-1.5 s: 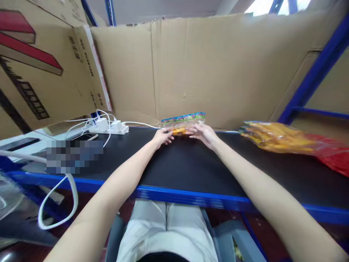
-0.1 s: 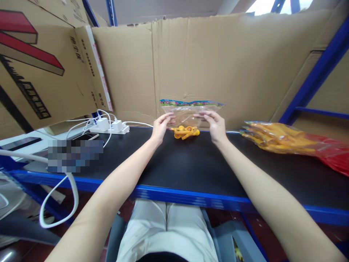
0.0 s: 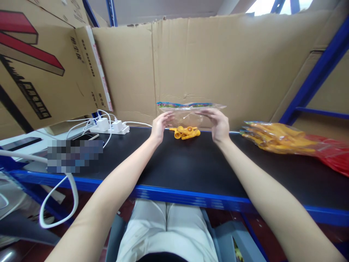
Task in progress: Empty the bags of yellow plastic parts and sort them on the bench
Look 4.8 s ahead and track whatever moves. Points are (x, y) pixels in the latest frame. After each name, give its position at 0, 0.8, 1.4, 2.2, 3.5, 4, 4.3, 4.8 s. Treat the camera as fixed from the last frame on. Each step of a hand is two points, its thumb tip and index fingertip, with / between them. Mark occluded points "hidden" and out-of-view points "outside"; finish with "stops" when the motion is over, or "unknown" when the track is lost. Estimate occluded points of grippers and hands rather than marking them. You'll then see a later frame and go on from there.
clear plastic bag with colorful header: (188, 114) (181, 128) (179, 128) (176, 128) (180, 136) (181, 137) (181, 136) (181, 144)
left hand: (168, 116)/(173, 113) (166, 119)/(164, 120) (162, 123)/(165, 126) (157, 118)/(159, 123) (162, 122)/(164, 124) (166, 121)/(167, 126) (164, 121)/(166, 126) (164, 122)/(164, 127)
right hand: (213, 111)/(203, 112) (192, 129)/(194, 127) (194, 131)/(196, 125) (192, 129)/(192, 132) (201, 123)/(200, 128) (196, 123)/(199, 129) (199, 121)/(200, 128) (197, 122)/(199, 132)

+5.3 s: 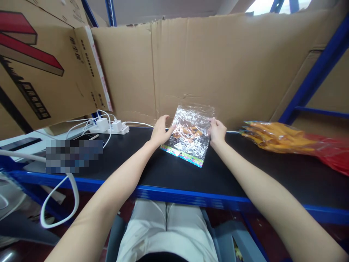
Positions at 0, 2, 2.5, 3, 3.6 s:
clear plastic bag with colorful header: (190, 135) (135, 126) (136, 124) (136, 123) (132, 124)
left hand: (175, 125)/(170, 116) (153, 135)/(146, 134) unknown
right hand: (213, 114)/(208, 120) (188, 144)/(185, 145) (188, 144)/(186, 145) (189, 143)/(187, 144) (222, 119)/(218, 121)

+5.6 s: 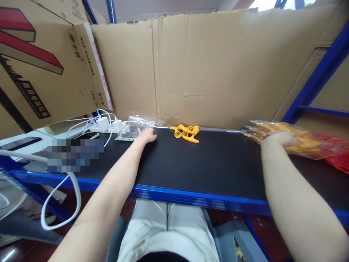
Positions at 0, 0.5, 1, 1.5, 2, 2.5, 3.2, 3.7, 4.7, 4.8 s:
clear plastic bag with colorful header: hidden hidden (284, 124) (237, 110) (199, 123) (197, 126) (198, 133) (214, 131) (205, 125) (205, 126)
bunch of yellow plastic parts: hidden hidden (278, 123) (228, 111) (193, 124) (193, 124) (198, 132) (214, 131) (204, 127) (204, 128)
left hand: (156, 135)/(155, 134) (156, 136)/(156, 134) (156, 136)/(156, 134) (172, 135)/(173, 121) (177, 133)/(182, 118) (173, 128)/(185, 118) (182, 135)/(195, 130) (199, 133)/(209, 129) (193, 118)/(195, 118) (195, 116)/(195, 118)

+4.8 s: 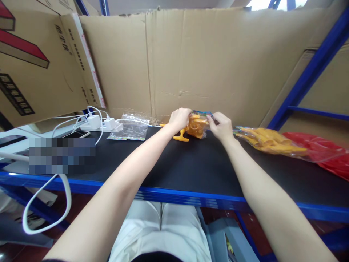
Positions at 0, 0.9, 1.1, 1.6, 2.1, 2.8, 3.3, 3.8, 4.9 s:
clear plastic bag with colorful header: (197, 124) (195, 119) (196, 120) (191, 105) (173, 117) (174, 124) (179, 128) (177, 133) (178, 133)
bunch of yellow plastic parts: (197, 127) (199, 130) (199, 132) (197, 140) stops
left hand: (189, 115)/(189, 117) (183, 113)/(183, 111) (183, 120)/(183, 120) (178, 99)/(179, 94) (162, 111)/(162, 113) (163, 118)/(165, 120) (168, 122)/(168, 124) unknown
right hand: (207, 117)/(209, 123) (210, 108)/(208, 112) (210, 107)/(207, 111) (218, 106)/(208, 96) (193, 118)/(189, 123) (194, 117)/(193, 122) (192, 123)/(196, 124) (189, 125)/(193, 126) (195, 118)/(197, 124)

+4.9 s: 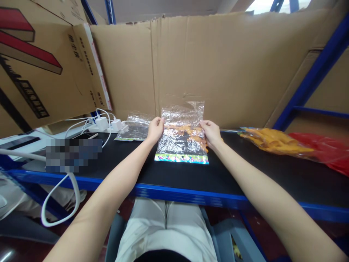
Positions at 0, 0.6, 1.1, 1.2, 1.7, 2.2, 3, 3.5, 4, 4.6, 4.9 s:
clear plastic bag with colorful header: (182, 133) (174, 128) (172, 126) (170, 124) (175, 118) (180, 105) (139, 124) (138, 126) (135, 127) (134, 125) (132, 122)
left hand: (164, 119)/(163, 124) (153, 116)/(155, 120) (151, 115)/(153, 119) (149, 115)/(151, 119) (153, 115)/(149, 112) (184, 135)/(196, 124) (134, 137)/(145, 136) (136, 138)/(139, 137) (154, 142)/(156, 140) (148, 138)/(150, 136) (147, 136)/(148, 136)
right hand: (199, 119)/(201, 124) (188, 128)/(193, 132) (190, 125)/(193, 129) (191, 125)/(193, 129) (195, 122)/(197, 126) (201, 117)/(201, 121) (197, 124)/(196, 126) (192, 136)/(193, 140) (191, 139)/(192, 141) (192, 139)/(191, 141) (194, 139)/(193, 138)

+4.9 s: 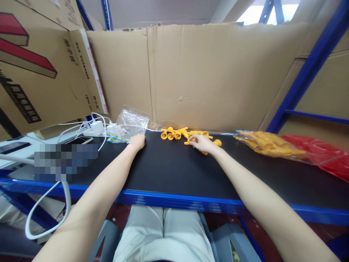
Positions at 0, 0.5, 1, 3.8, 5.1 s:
clear bag of yellow plastic parts: (270, 143) (270, 143) (270, 143) (246, 123) (182, 131)
left hand: (143, 140)/(145, 140) (147, 140)/(148, 140) (152, 141)/(149, 141) (154, 137)/(154, 131) (161, 133)/(165, 131)
right hand: (191, 142)/(190, 142) (189, 143)/(188, 144) (192, 145)/(192, 147) (234, 117)/(220, 123) (195, 127)/(190, 135)

